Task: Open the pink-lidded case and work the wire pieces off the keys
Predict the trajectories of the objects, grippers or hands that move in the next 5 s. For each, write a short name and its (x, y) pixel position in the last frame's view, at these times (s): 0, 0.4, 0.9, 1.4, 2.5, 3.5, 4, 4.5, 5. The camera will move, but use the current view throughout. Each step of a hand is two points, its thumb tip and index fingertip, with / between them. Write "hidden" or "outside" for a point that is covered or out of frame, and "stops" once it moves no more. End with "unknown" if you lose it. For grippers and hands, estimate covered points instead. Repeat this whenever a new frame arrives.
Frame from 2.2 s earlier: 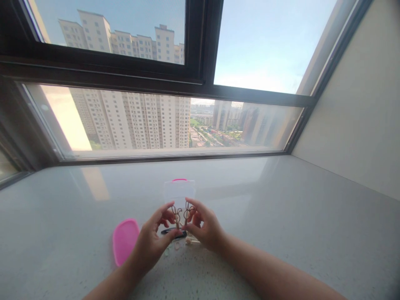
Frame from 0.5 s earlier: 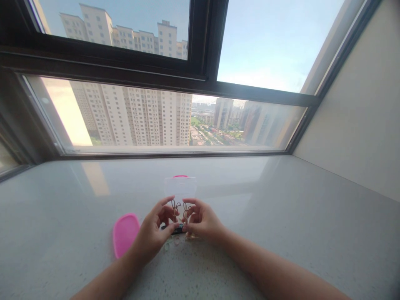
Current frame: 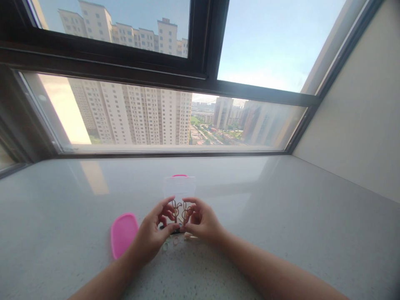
right hand: (183, 231)/(183, 201) (183, 227)/(184, 200) (183, 225)/(184, 199) (183, 225)/(184, 198) (187, 223)/(186, 198) (188, 224)/(186, 200) (185, 223)/(185, 199) (181, 228)/(185, 199) (180, 229)/(184, 200)

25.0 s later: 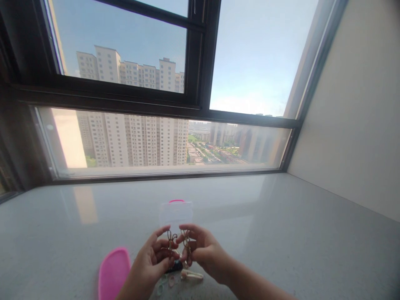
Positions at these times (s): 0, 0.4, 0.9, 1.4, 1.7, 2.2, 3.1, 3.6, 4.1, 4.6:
bunny-shaped wire hair clip: (171, 244) (171, 245) (174, 251) (176, 257) (172, 258) (173, 250) (172, 244) stops
bunny-shaped wire hair clip: (186, 245) (186, 246) (186, 248) (186, 256) (187, 259) (188, 251) (185, 243) stops
left hand: (176, 256)/(169, 229) (176, 255)/(171, 229) (177, 266)/(173, 235) (180, 270)/(177, 242) (175, 270)/(176, 241) (180, 262)/(175, 231) (179, 257)/(173, 232) stops
right hand: (191, 264)/(183, 230) (189, 241)/(180, 227) (187, 251)/(184, 223) (188, 259)/(187, 253) (188, 255)/(188, 254) (186, 252)/(184, 244) stops

